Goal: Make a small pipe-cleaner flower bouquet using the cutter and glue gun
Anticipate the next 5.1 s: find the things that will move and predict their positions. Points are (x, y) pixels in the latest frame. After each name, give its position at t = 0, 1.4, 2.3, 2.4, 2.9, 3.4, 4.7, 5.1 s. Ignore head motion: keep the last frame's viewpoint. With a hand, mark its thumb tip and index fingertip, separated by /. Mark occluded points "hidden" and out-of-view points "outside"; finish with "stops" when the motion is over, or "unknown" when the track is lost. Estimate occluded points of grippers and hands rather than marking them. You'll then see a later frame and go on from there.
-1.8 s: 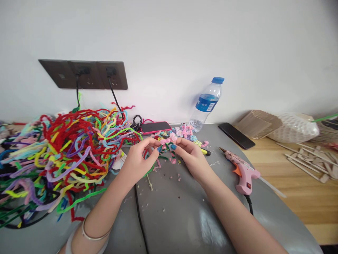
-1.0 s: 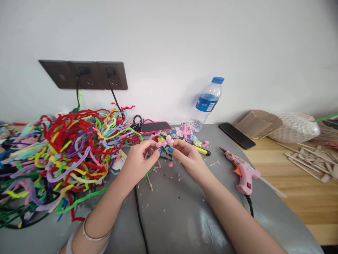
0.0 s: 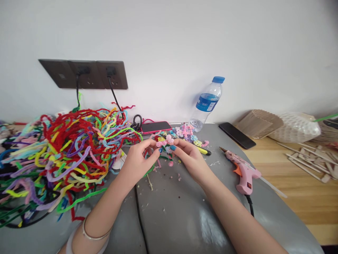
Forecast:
small pink and green pipe-cleaner flower piece: (166, 147) (166, 147) (166, 147) (166, 147) (166, 147) (165, 148) (163, 176) (166, 173)
pink hot glue gun: (243, 168) (243, 168) (243, 168) (243, 168) (243, 168) (243, 168) (244, 169) (252, 171)
left hand: (158, 149)/(160, 151) (158, 149)/(160, 151) (158, 151)/(162, 150) (158, 151)/(162, 150) (158, 150)/(161, 150) (161, 149)/(163, 149) (162, 172)/(161, 174) (162, 170)/(161, 171)
right hand: (170, 146)/(169, 149) (168, 148)/(169, 149) (168, 147)/(169, 149) (169, 147)/(169, 149) (169, 148)/(170, 149) (166, 150)/(166, 151) (240, 181)/(244, 197) (244, 180)/(252, 198)

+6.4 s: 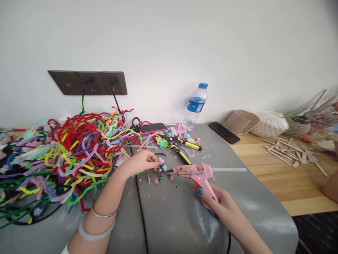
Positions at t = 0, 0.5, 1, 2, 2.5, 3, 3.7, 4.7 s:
pink hot glue gun: (196, 174) (193, 174) (192, 174) (192, 176) (194, 177) (232, 162) (227, 168) (225, 165)
right hand: (196, 187)/(196, 196) (197, 186)/(199, 200) (195, 186)/(204, 201) (193, 191)/(199, 202) (195, 191)/(197, 200) (234, 169)/(222, 171) (226, 179)/(234, 193) (181, 171)/(178, 173)

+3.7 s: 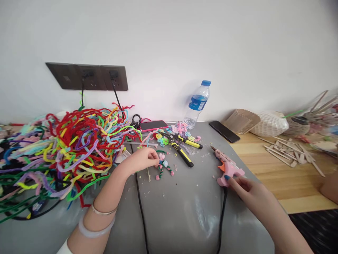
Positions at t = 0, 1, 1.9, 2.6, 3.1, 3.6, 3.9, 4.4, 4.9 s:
left hand: (160, 162)/(158, 164) (160, 159)/(159, 161) (170, 165)/(171, 166) (167, 166)/(170, 169) stops
right hand: (226, 177)/(234, 190) (181, 168)/(179, 171) (181, 166)/(178, 169) (177, 167)/(175, 171) (185, 165)/(182, 168) (209, 164)/(205, 164) (207, 164)/(206, 165) (208, 164)/(214, 171) (191, 170)/(189, 158)

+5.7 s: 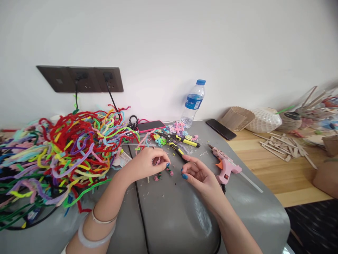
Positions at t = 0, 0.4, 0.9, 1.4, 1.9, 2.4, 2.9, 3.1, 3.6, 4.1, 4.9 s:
left hand: (165, 164)/(168, 167) (164, 164)/(168, 167) (165, 164)/(169, 168) (168, 164)/(172, 169) (169, 166)/(173, 170) (157, 156)/(159, 159) (159, 163)/(156, 164) (161, 160)/(158, 163) (164, 157)/(163, 159) (165, 162)/(165, 164) (166, 161)/(165, 164)
right hand: (183, 172)/(182, 159) (191, 166)/(185, 169) (186, 171)/(183, 162) (177, 168)/(175, 167) (174, 167)/(173, 168) (178, 164)/(177, 165) (175, 161)/(175, 164) (176, 162)/(176, 164) (176, 163)/(174, 166) (174, 168)/(172, 173) (171, 170)/(170, 173)

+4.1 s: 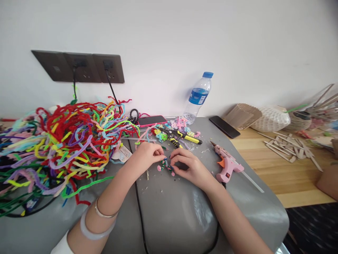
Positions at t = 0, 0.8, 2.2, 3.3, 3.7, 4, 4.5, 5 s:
small pink and green pipe-cleaner flower piece: (165, 163) (166, 164) (164, 161) (177, 140) (179, 142) (180, 142) (184, 139) (180, 140)
left hand: (165, 157)/(165, 159) (166, 157)/(165, 159) (164, 154)/(164, 156) (162, 141)/(165, 140) (164, 142)/(167, 142) (166, 142)/(168, 142) (165, 142)/(168, 140) (169, 145)/(172, 148)
right hand: (174, 164)/(172, 169) (171, 166)/(169, 169) (176, 158)/(176, 158) (186, 147)/(179, 153) (178, 153)/(178, 156) (180, 154)/(179, 156) (183, 149)/(182, 153) (180, 149)/(178, 153)

